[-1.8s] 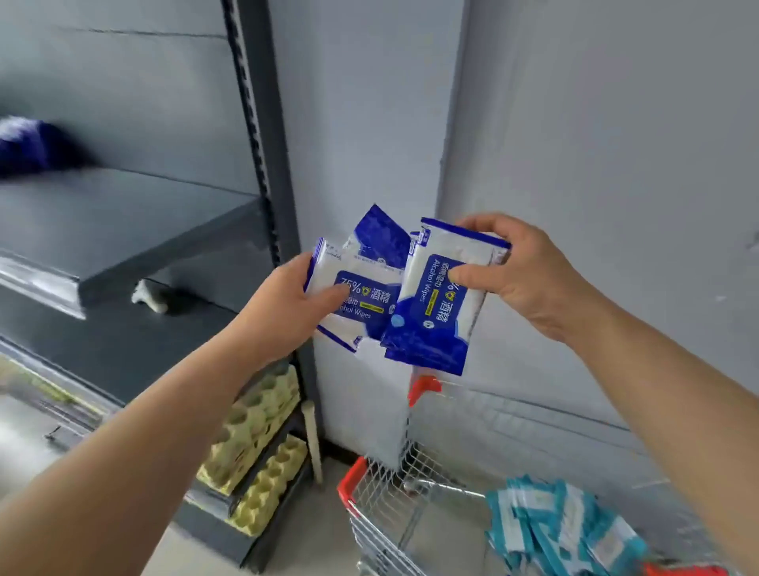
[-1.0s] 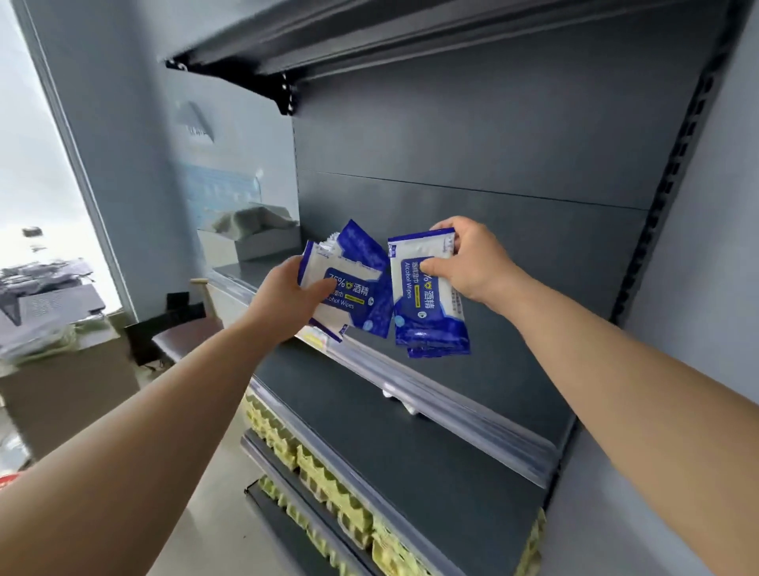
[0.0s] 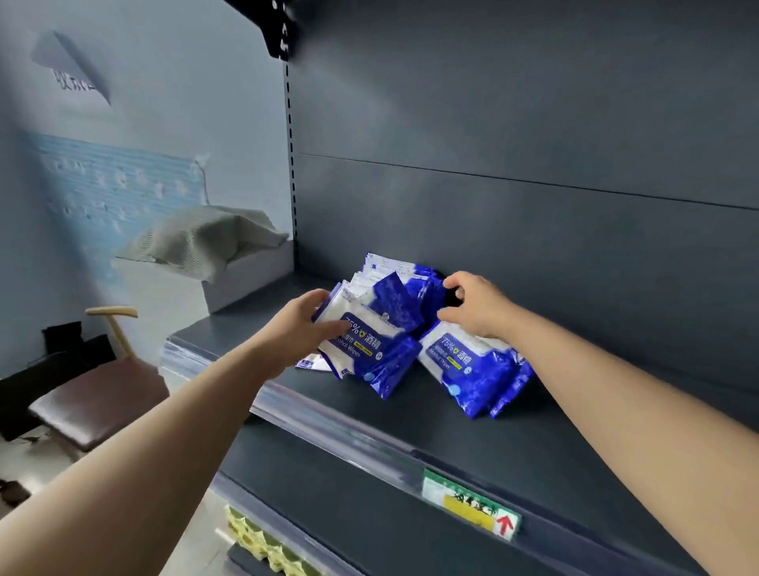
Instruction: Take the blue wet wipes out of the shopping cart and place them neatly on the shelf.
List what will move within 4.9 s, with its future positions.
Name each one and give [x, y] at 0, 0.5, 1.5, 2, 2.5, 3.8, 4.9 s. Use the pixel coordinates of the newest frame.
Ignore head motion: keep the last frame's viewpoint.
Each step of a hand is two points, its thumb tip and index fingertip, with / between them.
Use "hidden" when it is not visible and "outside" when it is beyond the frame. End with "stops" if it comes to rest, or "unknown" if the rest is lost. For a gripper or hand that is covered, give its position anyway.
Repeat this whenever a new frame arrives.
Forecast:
bunch of blue alcohol wipe packs: [370, 333] [346, 352] [359, 332] [362, 308] [362, 308] [362, 308] hidden
blue alcohol wipe pack: [467, 366] [446, 379] [429, 316] [366, 339] [364, 336] [353, 334] hidden
blue alcohol wipe pack: [510, 384] [503, 381] [487, 376] [487, 376] [441, 324] [338, 377] hidden
left hand: [348, 324]/[344, 311] [323, 337]/[321, 321] [342, 324]/[331, 305] [351, 331]/[333, 306] [349, 333]/[334, 304] [327, 340]/[349, 299] outside
right hand: [442, 311]/[446, 285] [397, 330]/[394, 325] [441, 325]/[442, 312] [445, 322]/[477, 313] [442, 334]/[443, 314] [411, 278]/[423, 272] outside

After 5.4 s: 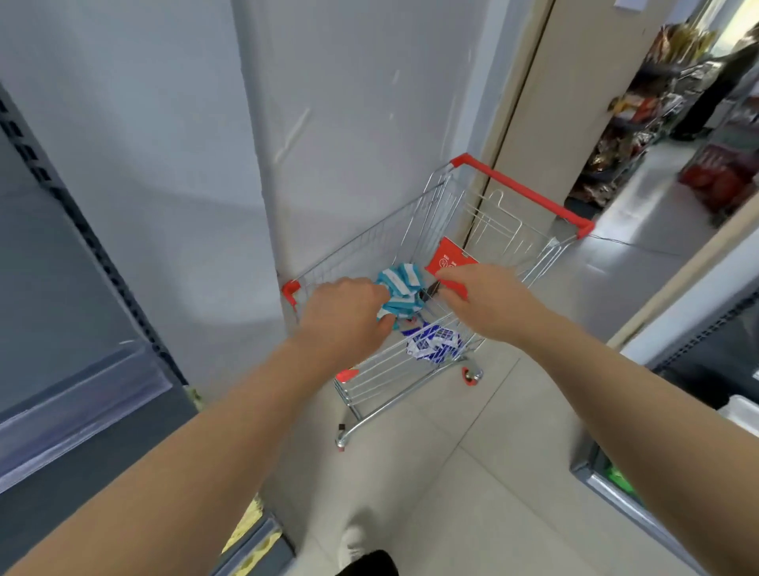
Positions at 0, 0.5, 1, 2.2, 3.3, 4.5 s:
blue alcohol wipe pack: [422, 342] [422, 342] [422, 342] [417, 345] [384, 285] outside
blue alcohol wipe pack: hidden hidden [439, 320] [435, 351] [403, 281] outside
blue alcohol wipe pack: [445, 343] [445, 343] [445, 343] [442, 340] [416, 276] outside
left hand: [393, 307]/[383, 295] [425, 254]/[417, 255] [415, 304]/[407, 303] [414, 343]/[406, 343] [384, 284]/[381, 280] unknown
right hand: [443, 285]/[436, 285] [461, 241]/[460, 248] [445, 286]/[446, 289] [442, 324]/[444, 324] [414, 263]/[409, 258] outside

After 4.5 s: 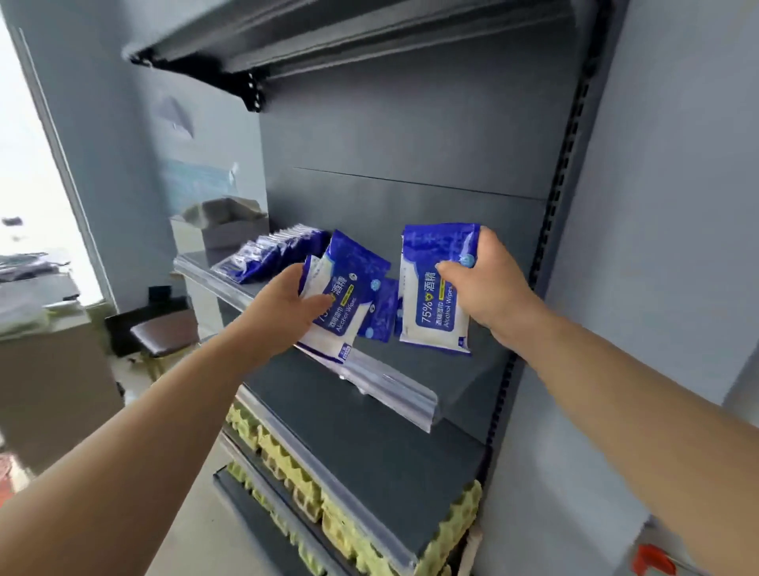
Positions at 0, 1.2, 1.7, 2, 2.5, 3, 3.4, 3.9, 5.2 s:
blue alcohol wipe pack: [342, 296] [267, 239] [249, 233] [246, 264] [240, 263] [233, 261] [233, 261] hidden hidden
blue alcohol wipe pack: [379, 311] [267, 238] [257, 223] [250, 219] [225, 248] [221, 249] [230, 251] [209, 243] hidden
blue alcohol wipe pack: [438, 287] [317, 282] [317, 282] [317, 282] [317, 282] [317, 282] [317, 274] [265, 266] [266, 259]
blue alcohol wipe pack: hidden [284, 268] [284, 268] [284, 268] [284, 268] [284, 268] [284, 268] [284, 268] [232, 263]
left hand: [331, 297]/[327, 284] [260, 237]/[267, 232] [244, 230]/[251, 229] [234, 258]/[252, 251] [241, 257]/[235, 251] [238, 259]/[242, 240] [243, 260]/[251, 240] [238, 252]/[243, 240] [220, 261]/[238, 251]
right hand: [444, 258]/[449, 245] [308, 243]/[322, 230] [297, 230]/[299, 229] [289, 223]/[298, 226] [265, 252]/[264, 251] [276, 248]/[287, 245] [312, 260]/[328, 254] [254, 263]/[272, 262] [242, 269]/[270, 256]

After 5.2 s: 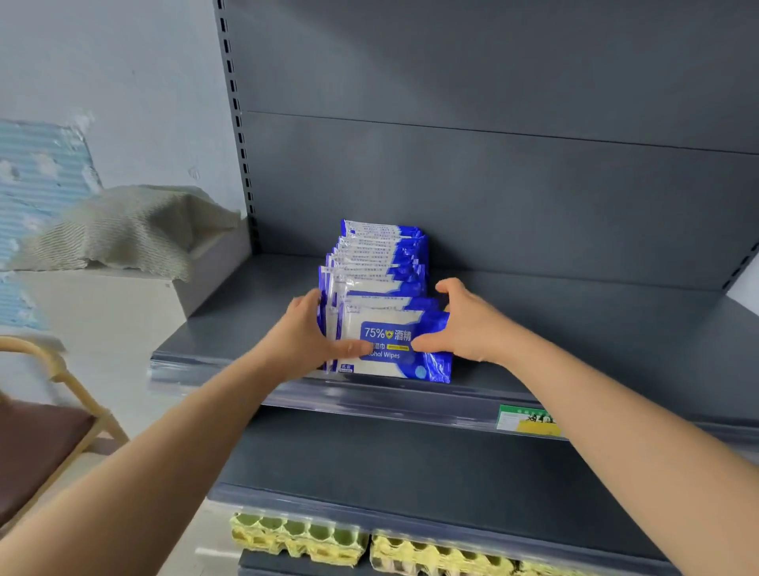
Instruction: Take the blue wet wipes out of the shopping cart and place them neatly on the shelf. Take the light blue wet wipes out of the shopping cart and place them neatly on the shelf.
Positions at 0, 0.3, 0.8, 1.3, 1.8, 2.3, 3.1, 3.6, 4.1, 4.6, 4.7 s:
blue alcohol wipe pack: [397, 344] [378, 332] [372, 345] [373, 344] [379, 347] stops
left hand: [377, 351]/[346, 309] [358, 336]/[342, 302] [350, 327]/[344, 268] [353, 324]/[344, 296] [417, 286]/[419, 269] outside outside outside outside outside outside
right hand: [409, 346]/[429, 301] [386, 339]/[405, 292] [386, 341]/[414, 271] [383, 344]/[402, 292] [465, 290]/[474, 262] outside outside outside outside outside outside

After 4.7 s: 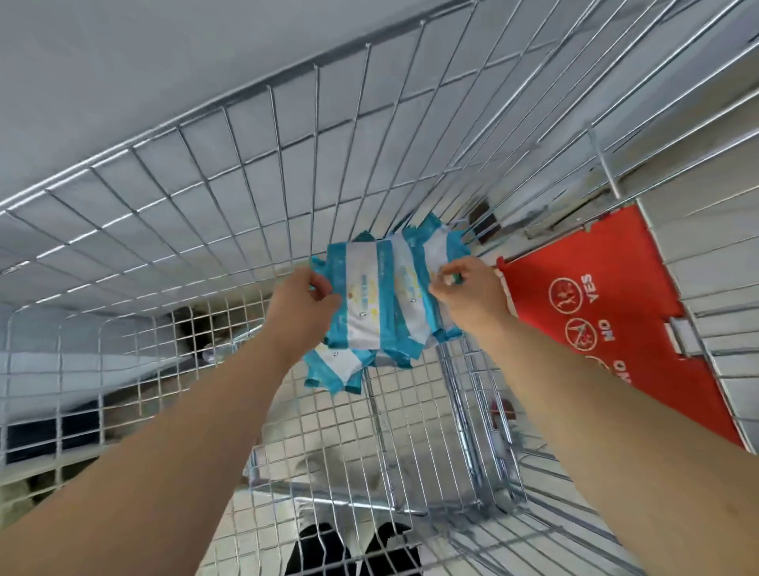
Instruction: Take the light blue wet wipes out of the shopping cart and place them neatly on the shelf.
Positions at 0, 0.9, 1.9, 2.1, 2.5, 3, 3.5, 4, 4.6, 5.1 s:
bunch of light blue wipe packs: [362, 295] [341, 314] [303, 338] [313, 332] [291, 337] hidden hidden hidden hidden hidden
light blue wipe pack: [441, 255] [441, 255] [421, 274] [428, 262] [403, 265] hidden hidden hidden hidden hidden
left hand: [336, 298]/[330, 294] [323, 314]/[303, 300] [292, 323]/[289, 301] [301, 313]/[293, 294] [266, 307]/[254, 301] unknown
right hand: [429, 283]/[439, 272] [398, 306]/[402, 305] [422, 289]/[424, 285] [427, 276]/[432, 276] [424, 285]/[430, 309] unknown

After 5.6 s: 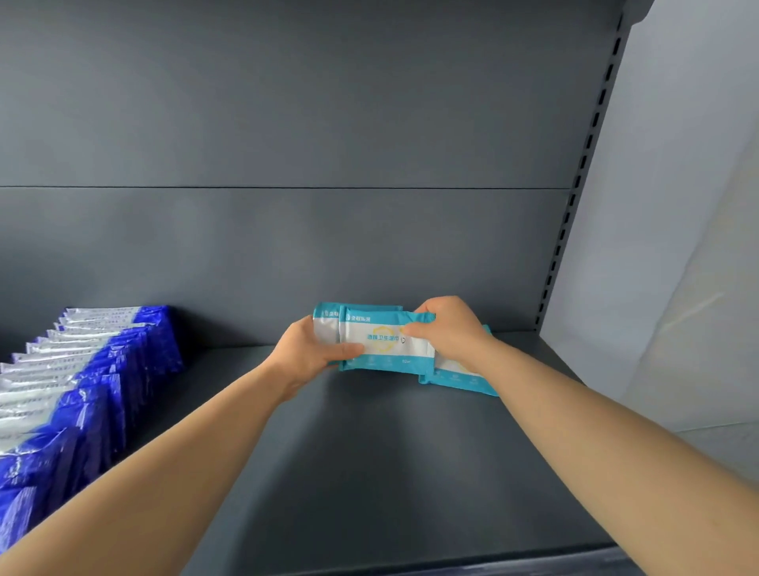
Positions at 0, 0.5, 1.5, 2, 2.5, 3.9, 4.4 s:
bunch of light blue wipe packs: [377, 337] [366, 324] [350, 304] [357, 304] [369, 302] [387, 303] hidden
light blue wipe pack: [460, 373] [467, 358] [359, 331] [363, 331] [337, 328] [388, 311] hidden
light blue wipe pack: [430, 331] [420, 339] [447, 349] [446, 348] [389, 336] [362, 330] [362, 330]
left hand: [365, 351]/[361, 331] [341, 329]/[327, 322] [339, 337]/[312, 323] [341, 337]/[321, 327] [358, 348]/[332, 333] [462, 349]/[447, 340] outside
right hand: [406, 326]/[409, 322] [461, 360]/[459, 339] [453, 367]/[449, 338] [449, 367]/[453, 331] [399, 346]/[420, 303] [526, 357]/[523, 335] outside

